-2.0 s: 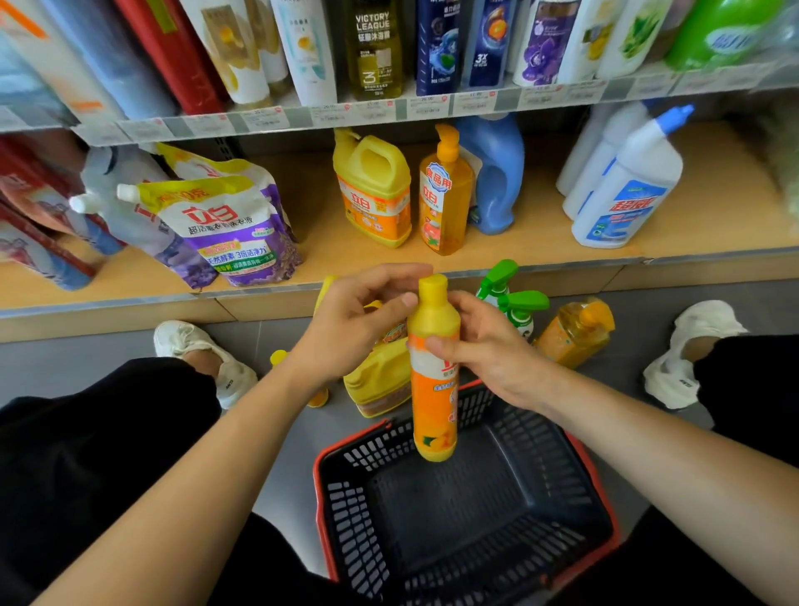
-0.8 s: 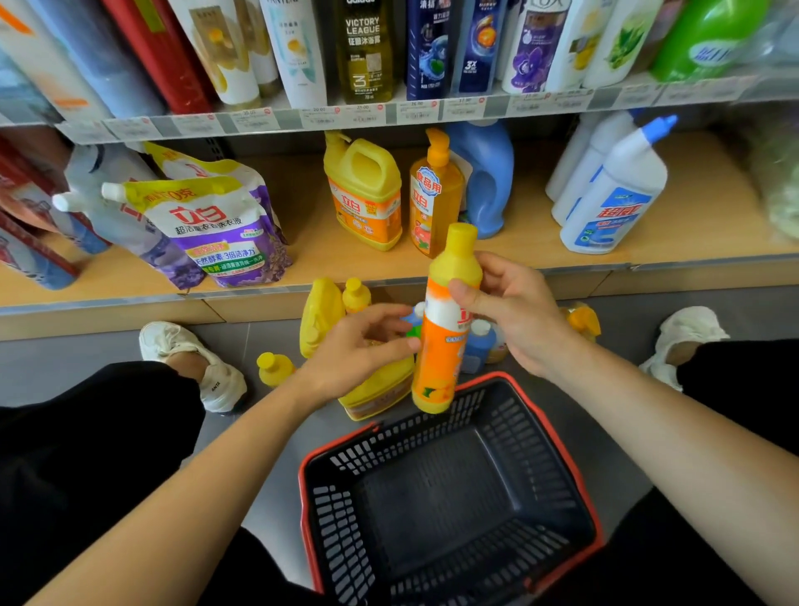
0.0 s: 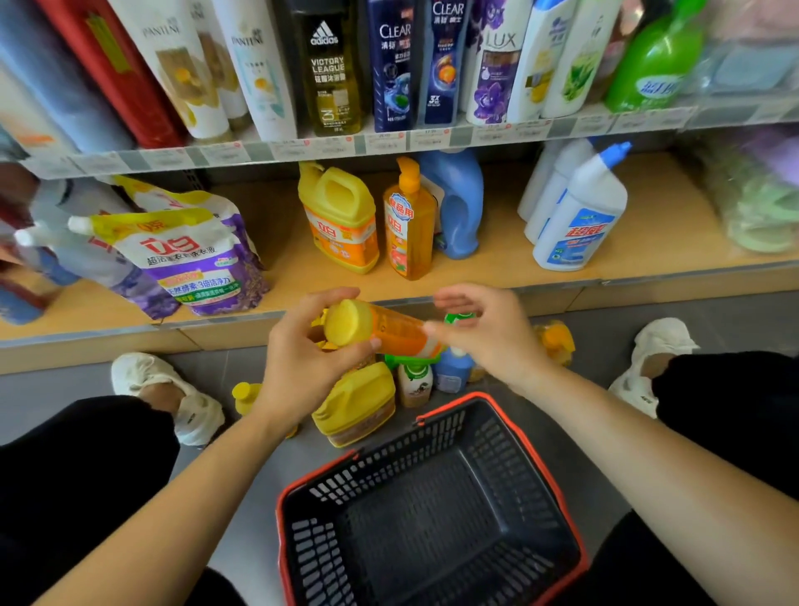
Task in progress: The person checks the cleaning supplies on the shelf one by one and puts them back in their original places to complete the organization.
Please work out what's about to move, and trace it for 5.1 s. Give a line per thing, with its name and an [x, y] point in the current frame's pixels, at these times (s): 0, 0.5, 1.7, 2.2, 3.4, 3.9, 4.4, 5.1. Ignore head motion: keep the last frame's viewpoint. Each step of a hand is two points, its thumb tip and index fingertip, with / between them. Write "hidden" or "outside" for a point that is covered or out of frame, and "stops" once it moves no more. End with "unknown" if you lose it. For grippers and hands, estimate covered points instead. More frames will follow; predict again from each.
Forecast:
slim orange dish soap bottle with yellow cap: [387, 331] [399, 336] [392, 343] [320, 321] [273, 306] [276, 242] [270, 221] [255, 182]
slim orange dish soap bottle with yellow cap: [253, 402] [253, 402] [253, 402] [253, 402] [253, 402] [250, 406] [251, 402] [203, 360]
left hand: [379, 339]/[359, 293] [394, 330]/[386, 285] [326, 325]/[334, 315] [337, 400]/[336, 369] [246, 370]/[224, 348] [251, 384]/[245, 377] [254, 389]/[240, 381] [158, 324]/[157, 331]
right hand: [425, 326]/[432, 297] [393, 376]/[393, 312] [386, 356]/[385, 322] [336, 300]/[372, 226] [284, 340]/[285, 302] [275, 271]/[288, 243] [268, 250]/[288, 231] [234, 387]/[220, 347]

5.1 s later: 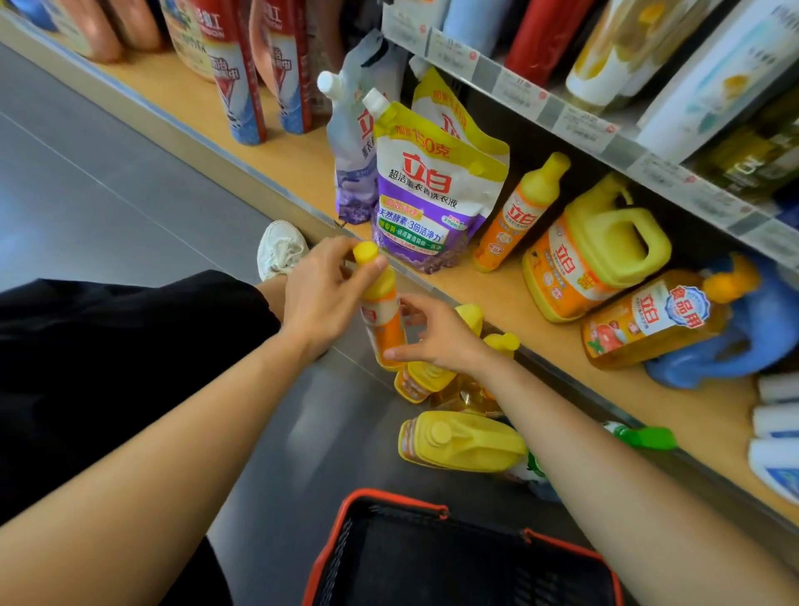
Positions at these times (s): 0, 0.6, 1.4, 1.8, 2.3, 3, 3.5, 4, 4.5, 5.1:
slim orange dish soap bottle with yellow cap: [381, 310] [522, 220] [511, 233] [511, 233] [511, 233] [511, 233] [519, 211] [535, 184] stops
slim orange dish soap bottle with yellow cap: [499, 346] [499, 346] [499, 346] [500, 352] [553, 302] [461, 229] [475, 230] [506, 237] [496, 241] [505, 253]
purple and white detergent pouch with yellow top: [431, 194] [431, 194] [431, 194] [431, 194] [431, 194] [431, 194] [431, 194] [431, 194] [431, 194] [414, 208]
left hand: [381, 254]/[370, 255] [439, 318]/[431, 300] [435, 360]/[425, 343] [442, 363]/[431, 345] [530, 349]/[516, 286] [468, 264]/[451, 225] [483, 261]/[467, 225] [500, 268]/[493, 241] [464, 187]/[460, 162] [416, 159]/[402, 156]
right hand: [383, 352]/[390, 299] [493, 262]/[513, 233] [488, 293]/[499, 288] [512, 347]/[510, 328] [581, 233]/[615, 281] [527, 242]/[556, 224] [502, 238]/[522, 224] [491, 266]/[515, 242] [483, 268]/[503, 255] [458, 179]/[464, 153]

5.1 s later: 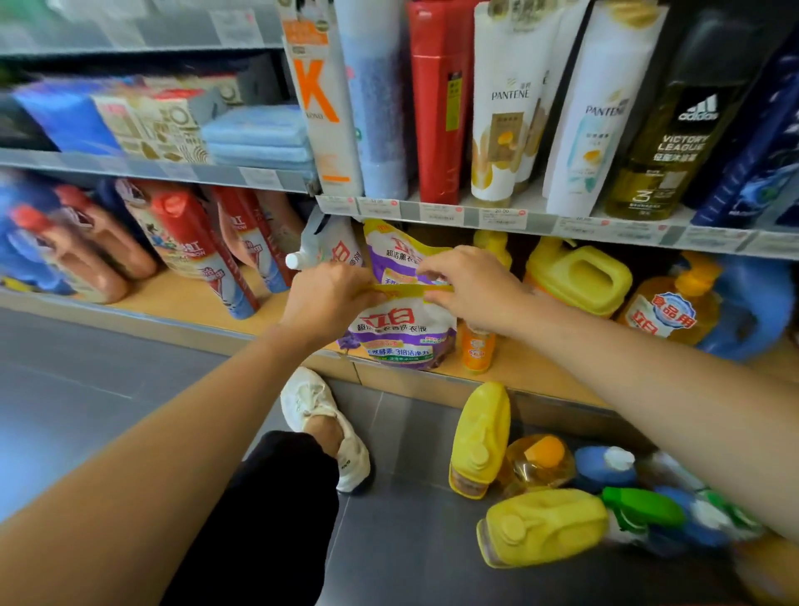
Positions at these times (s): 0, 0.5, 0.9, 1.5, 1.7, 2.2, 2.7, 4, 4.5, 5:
purple and white detergent pouch with yellow top: [397, 325] [385, 353] [656, 534] outside outside outside outside outside outside outside
left hand: [381, 290]/[370, 291] [334, 295]/[325, 283] [469, 409]/[467, 379] outside outside outside outside outside outside/[742, 541] [669, 474]/[658, 490]
right hand: [422, 292]/[417, 269] [421, 251]/[414, 246] [696, 303]/[692, 309] outside outside outside outside outside outside outside

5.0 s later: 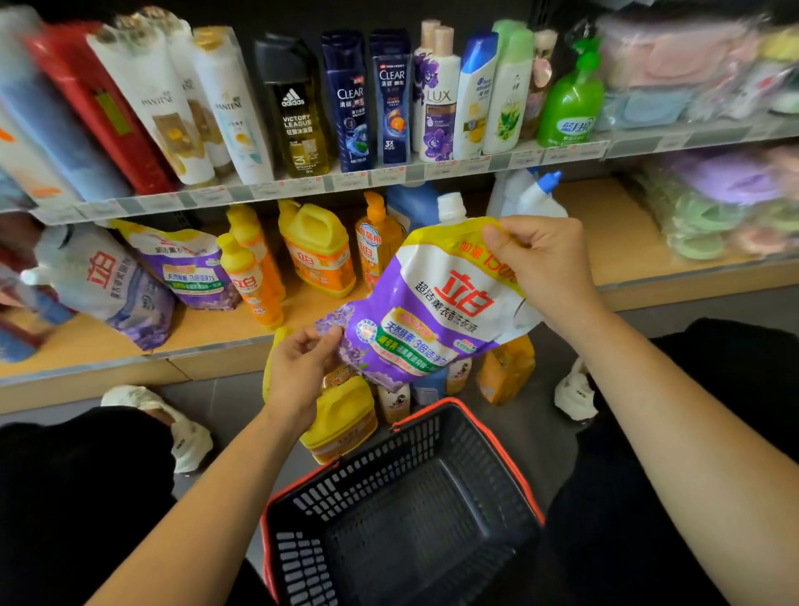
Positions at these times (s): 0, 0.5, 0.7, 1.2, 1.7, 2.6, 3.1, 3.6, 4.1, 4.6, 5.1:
purple and white detergent pouch with yellow top: [431, 306] [374, 320] [366, 354] [383, 354] [393, 387] [369, 410] [398, 349] [421, 312] [409, 313] [399, 342] [351, 424]
left hand: [336, 329]/[329, 340] [321, 266]/[317, 269] [350, 289]/[349, 288] [344, 281]/[351, 284] [384, 316]/[389, 319] [407, 349]/[390, 328] [363, 366]/[364, 337] [366, 372]/[364, 324] [347, 350]/[332, 352] [350, 333]/[343, 334] [362, 338]/[353, 337]
right hand: [484, 224]/[476, 221] [464, 261]/[475, 251] [392, 316]/[388, 293] [406, 294]/[393, 294] [413, 301]/[396, 298] [398, 321]/[383, 316] [422, 278]/[408, 272] [450, 247]/[438, 245] [453, 245]/[439, 244] [453, 258]/[440, 262] [380, 363]/[372, 335]

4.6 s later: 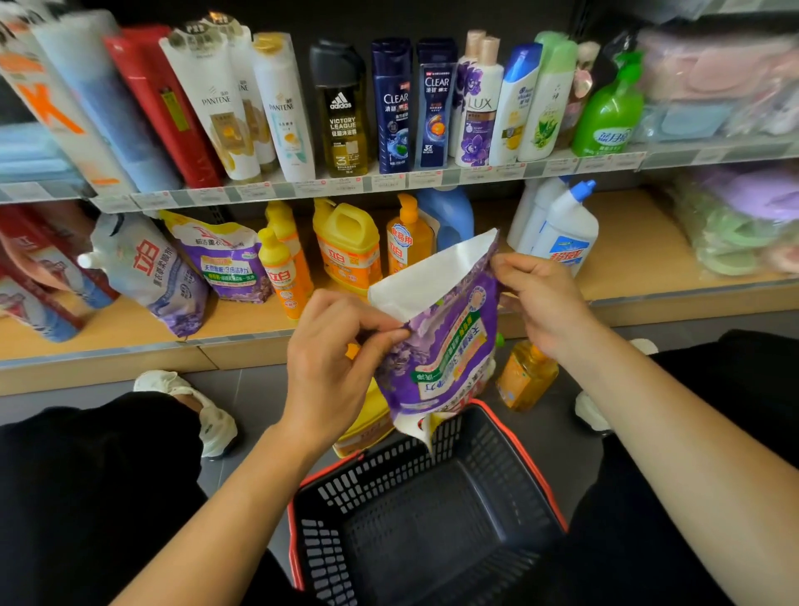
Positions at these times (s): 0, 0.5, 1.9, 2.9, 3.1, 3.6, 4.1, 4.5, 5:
purple and white detergent pouch with yellow top: [439, 337] [392, 413] [443, 323] [281, 361] [249, 402] [239, 487] [278, 416] [288, 413] [279, 426]
left hand: [398, 324]/[390, 325] [410, 330]/[400, 328] [384, 404]/[391, 388] [155, 352]/[151, 381] [132, 389]/[109, 435] [186, 413]/[154, 454] [227, 450]/[224, 451] [250, 404]/[242, 436] [234, 246]/[217, 209]
right hand: [493, 259]/[480, 263] [422, 355]/[417, 328] [482, 267]/[483, 260] [361, 311]/[360, 313] [305, 352]/[305, 355] [211, 424]/[212, 425] [264, 363]/[272, 366] [262, 287]/[269, 274] [260, 257]/[271, 231]

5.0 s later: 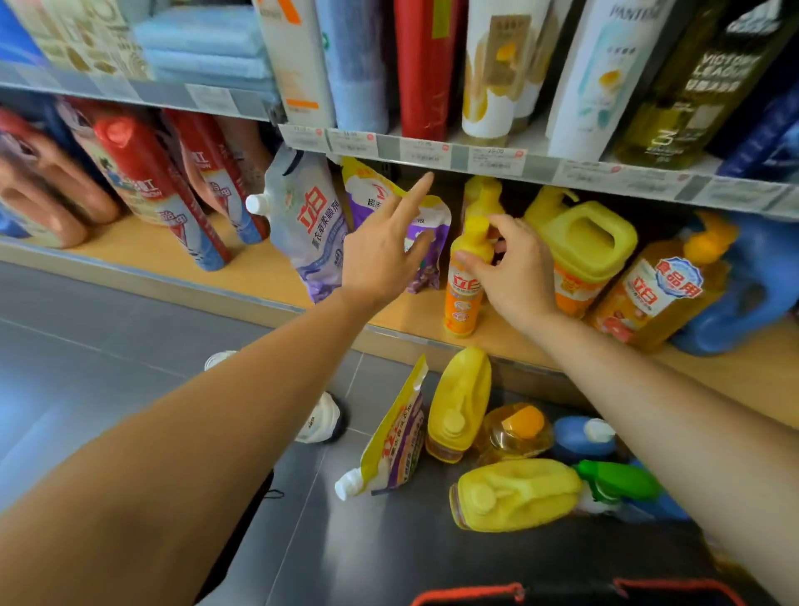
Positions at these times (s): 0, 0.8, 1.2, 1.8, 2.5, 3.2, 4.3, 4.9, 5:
slim orange dish soap bottle with yellow cap: [467, 277] [468, 276] [520, 291] stops
purple and white detergent pouch with yellow top: [397, 219] [372, 271] [374, 339] [574, 428] [705, 448] outside outside outside outside
left hand: [427, 229]/[424, 173] [359, 206]/[351, 215] [382, 213]/[371, 219] [576, 334]/[563, 199] [762, 444]/[724, 391] outside outside outside/[780, 528] outside/[766, 522]
right hand: [456, 253]/[479, 219] [457, 256]/[470, 228] [454, 270]/[474, 213] [753, 372]/[705, 399] outside outside outside outside outside

